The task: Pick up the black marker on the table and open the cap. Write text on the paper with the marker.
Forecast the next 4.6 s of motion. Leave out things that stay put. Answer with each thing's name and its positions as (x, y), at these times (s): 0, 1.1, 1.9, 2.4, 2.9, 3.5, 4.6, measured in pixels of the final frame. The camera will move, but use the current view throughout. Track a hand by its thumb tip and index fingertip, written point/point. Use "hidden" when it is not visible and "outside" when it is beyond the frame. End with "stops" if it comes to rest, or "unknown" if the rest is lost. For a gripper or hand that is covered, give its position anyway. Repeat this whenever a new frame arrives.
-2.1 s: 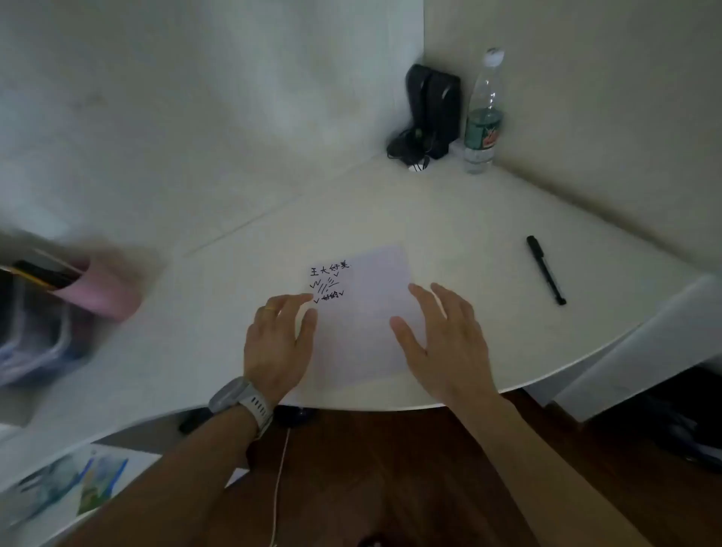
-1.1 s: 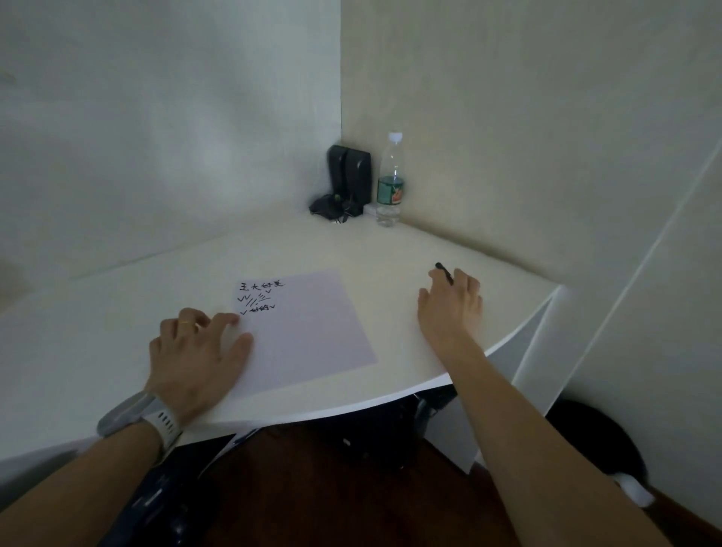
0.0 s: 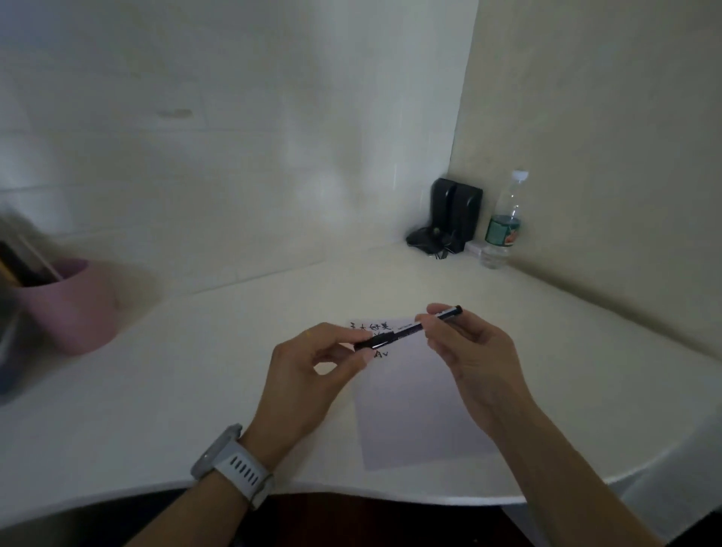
black marker: (410, 329) (404, 293) (423, 298) (425, 315) (424, 316) (426, 315) (431, 314)
black marker cap: (375, 342) (376, 308) (340, 306) stops
left hand: (367, 354)/(367, 332) (367, 306)/(371, 308) (352, 318)/(344, 319) (347, 320)/(335, 321) stops
right hand: (426, 321)/(427, 310) (395, 288)/(383, 291) (399, 307)/(396, 309) (399, 325)/(396, 325) (399, 326)/(396, 328) (402, 324)/(398, 326) (406, 323)/(402, 326)

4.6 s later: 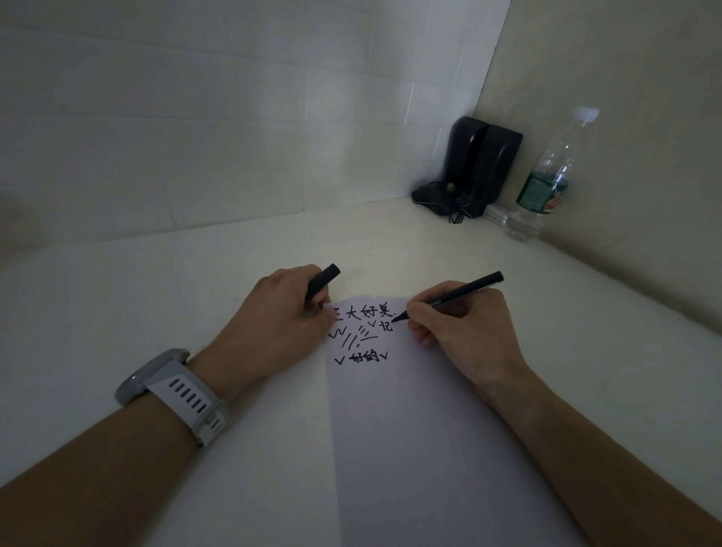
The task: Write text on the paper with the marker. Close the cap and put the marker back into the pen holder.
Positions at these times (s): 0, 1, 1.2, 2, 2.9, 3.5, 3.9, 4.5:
black marker: (449, 297) (452, 297) (454, 296) (474, 274) (450, 306) (469, 265) (471, 264) (447, 276)
black marker cap: (323, 279) (322, 279) (323, 280) (321, 280) (322, 279) (332, 262) (347, 255) (360, 271)
left hand: (326, 302)/(310, 304) (328, 302)/(311, 302) (328, 302)/(310, 303) (325, 302)/(310, 306) (326, 302)/(309, 303) (318, 262)/(331, 290) (338, 260)/(348, 252) (351, 276)/(362, 267)
right hand: (417, 309)/(412, 313) (418, 311)/(414, 317) (418, 310)/(414, 313) (437, 278)/(447, 272) (422, 316)/(419, 323) (463, 261)/(454, 257) (460, 271)/(460, 259) (437, 287)/(425, 269)

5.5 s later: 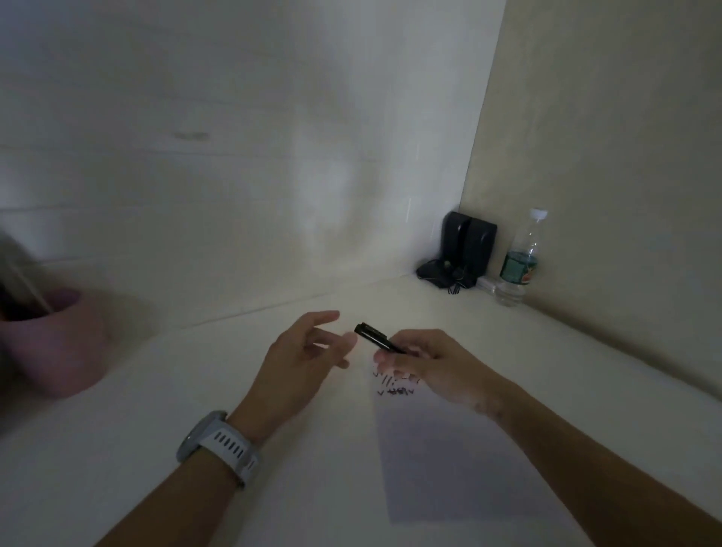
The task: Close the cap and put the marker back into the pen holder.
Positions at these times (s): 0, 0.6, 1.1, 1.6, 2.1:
black marker: (397, 350) (31, 274) (58, 290) (71, 303) (71, 303)
black marker cap: (371, 335) (55, 235) (64, 285) (70, 296) (70, 296)
left hand: (350, 338)/(342, 319) (34, 453)/(49, 459) (51, 449)/(57, 446) (83, 455)/(86, 458) (371, 463)/(354, 453)
right hand: (386, 360)/(377, 362) (38, 283)/(59, 229) (50, 293)/(62, 283) (217, 426)/(228, 403) (478, 483)/(482, 474)

